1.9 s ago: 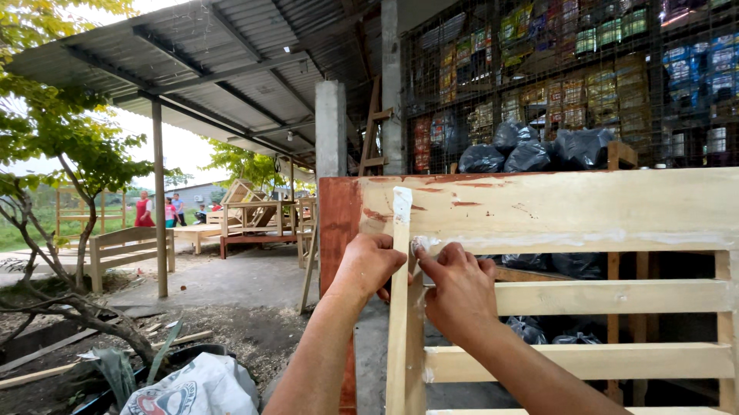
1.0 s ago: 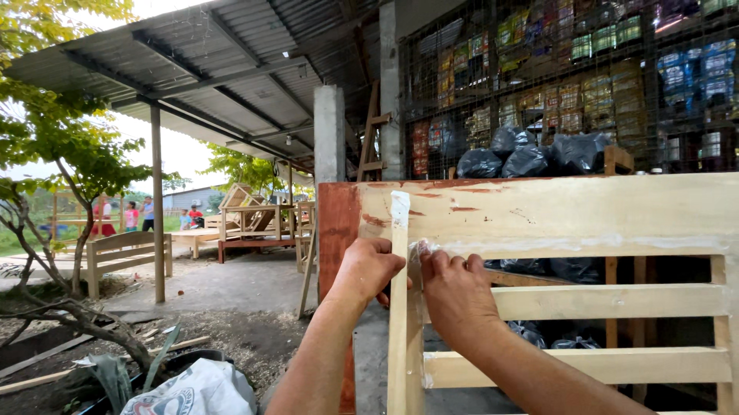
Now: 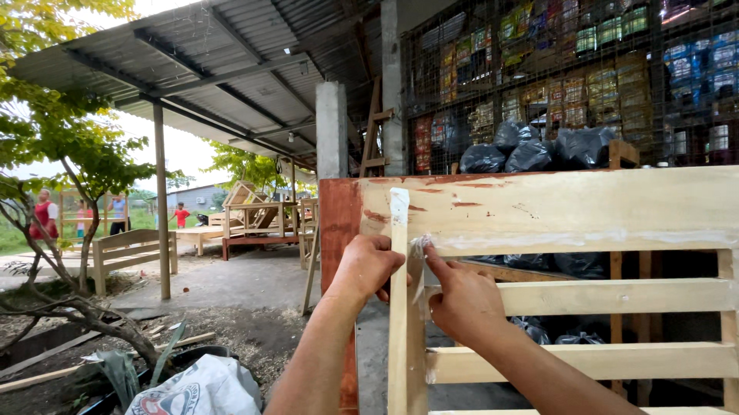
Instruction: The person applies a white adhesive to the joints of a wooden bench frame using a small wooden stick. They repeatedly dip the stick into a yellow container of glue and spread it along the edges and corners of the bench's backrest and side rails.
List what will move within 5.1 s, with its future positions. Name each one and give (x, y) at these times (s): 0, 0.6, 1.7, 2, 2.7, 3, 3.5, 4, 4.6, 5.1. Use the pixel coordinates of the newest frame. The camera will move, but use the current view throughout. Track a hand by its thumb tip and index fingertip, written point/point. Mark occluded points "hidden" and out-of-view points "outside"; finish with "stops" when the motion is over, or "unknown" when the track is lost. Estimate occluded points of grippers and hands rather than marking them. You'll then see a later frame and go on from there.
thin wooden glue stick: (397, 302) (399, 303) (391, 309) (390, 308) (388, 309) (385, 306) (386, 308) (382, 309) (385, 311) (380, 315)
left hand: (400, 257)/(406, 259) (404, 256)/(410, 257) (396, 260)/(401, 263) (395, 262)/(400, 266) (392, 259)/(396, 265) (391, 259)/(396, 263) (392, 259)/(395, 265) (387, 259)/(391, 264) (390, 264)/(395, 267) (389, 268)/(393, 271)
right hand: (440, 300)/(429, 241) (436, 302)/(420, 245) (444, 303)/(415, 258) (448, 305)/(426, 261) (434, 302)/(407, 265) (433, 302)/(409, 255) (436, 307)/(399, 269) (434, 303)/(399, 257) (452, 307)/(439, 251) (423, 298)/(401, 254)

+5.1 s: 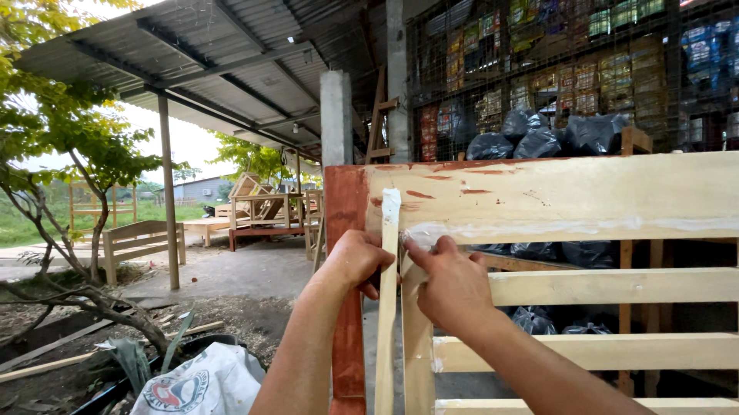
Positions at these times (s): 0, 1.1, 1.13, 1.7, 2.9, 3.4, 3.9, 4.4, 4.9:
thin wooden glue stick: (387, 303) (398, 310) (398, 310) (381, 308) (378, 308) (372, 305) (364, 304) (362, 307) (357, 304)
left hand: (396, 257)/(400, 260) (407, 284)/(405, 288) (406, 285)/(405, 288) (386, 277)/(381, 277) (382, 265)/(377, 268) (375, 262)/(370, 266) (366, 262)/(361, 265) (362, 260)/(359, 265) (355, 259)/(352, 263)
right hand: (430, 287)/(408, 243) (425, 267)/(413, 217) (423, 267)/(409, 219) (429, 274)/(414, 234) (411, 274)/(389, 239) (411, 275)/(388, 240) (407, 272)/(384, 236) (392, 269)/(367, 244) (400, 267)/(378, 239)

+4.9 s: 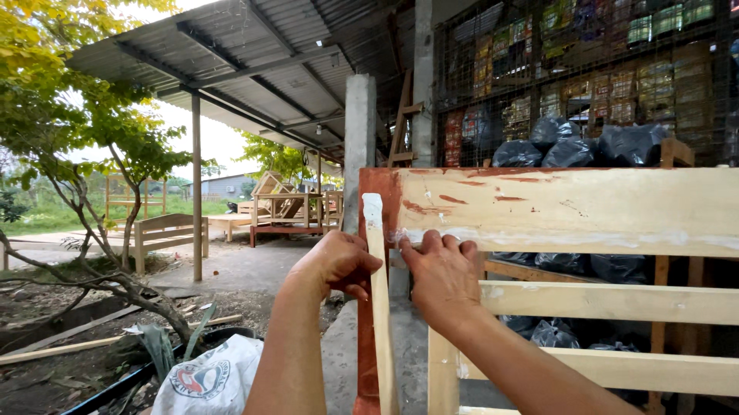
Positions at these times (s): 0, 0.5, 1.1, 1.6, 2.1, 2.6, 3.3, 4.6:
left hand: (380, 261)/(377, 265) (386, 262)/(382, 267) (384, 263)/(381, 268) (381, 262)/(377, 267) (386, 261)/(382, 267) (389, 260)/(384, 265) (389, 265)/(384, 271) (397, 267)/(390, 272)
right hand: (424, 272)/(403, 242) (436, 272)/(412, 240) (456, 285)/(443, 244) (439, 281)/(427, 243) (428, 285)/(417, 245) (413, 282)/(392, 239) (452, 269)/(435, 223) (439, 302)/(421, 247)

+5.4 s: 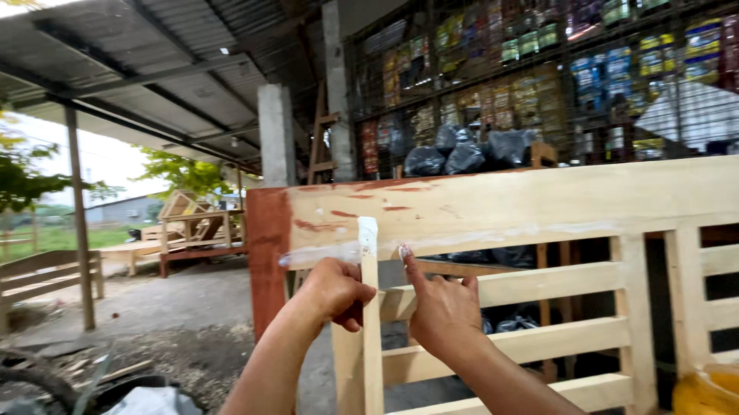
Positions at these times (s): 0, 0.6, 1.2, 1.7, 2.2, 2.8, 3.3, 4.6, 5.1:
thin wooden glue stick: (372, 317) (404, 320) (407, 333) (461, 379) outside (699, 407) outside outside outside
yellow plastic glue container: (710, 394) (710, 394) (710, 394) (710, 394) (710, 394) (710, 394) (710, 394) outside outside
left hand: (373, 291)/(371, 297) (406, 295)/(415, 296) (410, 294)/(414, 295) (468, 314)/(466, 315) (614, 363)/(609, 354) outside/(707, 412) outside outside outside
right hand: (427, 315)/(407, 251) (478, 310)/(451, 251) (515, 314)/(495, 252) (646, 336)/(625, 264) (731, 377)/(693, 312) (689, 375)/(670, 340) (691, 412)/(666, 359) outside/(633, 348) outside/(623, 360)

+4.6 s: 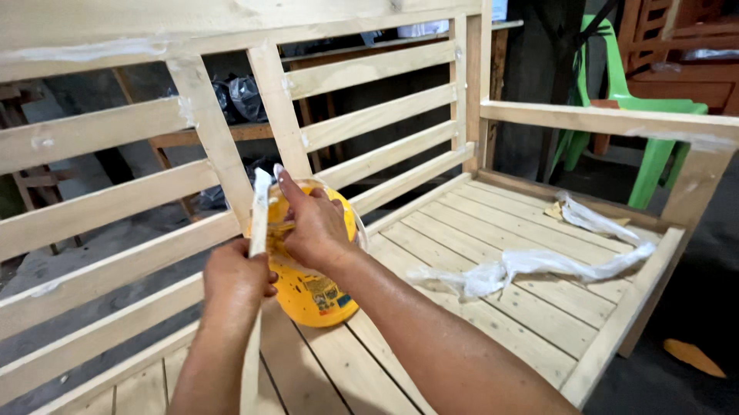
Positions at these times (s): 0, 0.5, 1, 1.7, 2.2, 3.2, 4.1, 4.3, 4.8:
thin wooden glue stick: (254, 302) (185, 275) (105, 331) outside outside outside outside outside outside
yellow plastic glue container: (314, 267) (273, 318) (171, 369) (211, 357) (204, 353) (189, 343) (226, 344) (220, 350) (205, 342)
left hand: (261, 255)/(265, 250) (183, 291)/(186, 279) (120, 334)/(111, 320) (117, 314)/(124, 314) (126, 305)/(143, 302) (108, 343)/(114, 355) (224, 411)/(224, 407) outside/(228, 405) (257, 408)/(249, 407)
right hand: (290, 235)/(275, 166) (243, 264)/(244, 180) (212, 312)/(202, 218) (242, 272)/(211, 213) unknown

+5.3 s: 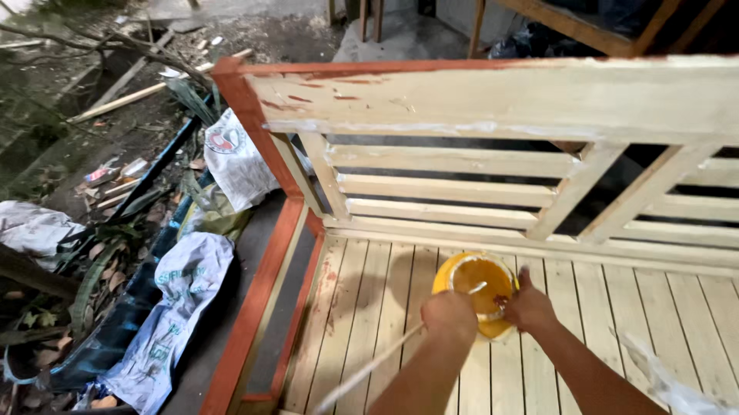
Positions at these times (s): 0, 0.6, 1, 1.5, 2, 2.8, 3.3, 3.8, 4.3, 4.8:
thin wooden glue stick: (398, 344) (365, 357) (266, 337) (138, 271) (109, 249) (143, 167) (165, 109) (224, 46) (355, 25) (449, 37)
yellow plastic glue container: (476, 293) (448, 339) (380, 389) (289, 340) (249, 289) (238, 245) (241, 200) (275, 127) (365, 116) (439, 137)
left hand: (461, 312)/(459, 312) (423, 348)/(418, 344) (341, 368)/(340, 357) (232, 327)/(239, 310) (199, 268)/(206, 256) (199, 197)/(208, 190) (217, 149)/(225, 146) (267, 90)/(274, 87) (370, 75)/(378, 73) (451, 88)/(460, 88)
right hand: (494, 304)/(525, 259) (469, 320)/(460, 282) (398, 353)/(390, 326) (301, 296)/(302, 253) (247, 240)/(242, 209) (256, 207)/(274, 178) (254, 156)/(269, 133) (292, 95)/(296, 94) (394, 100)/(397, 101) (475, 121)/(483, 123)

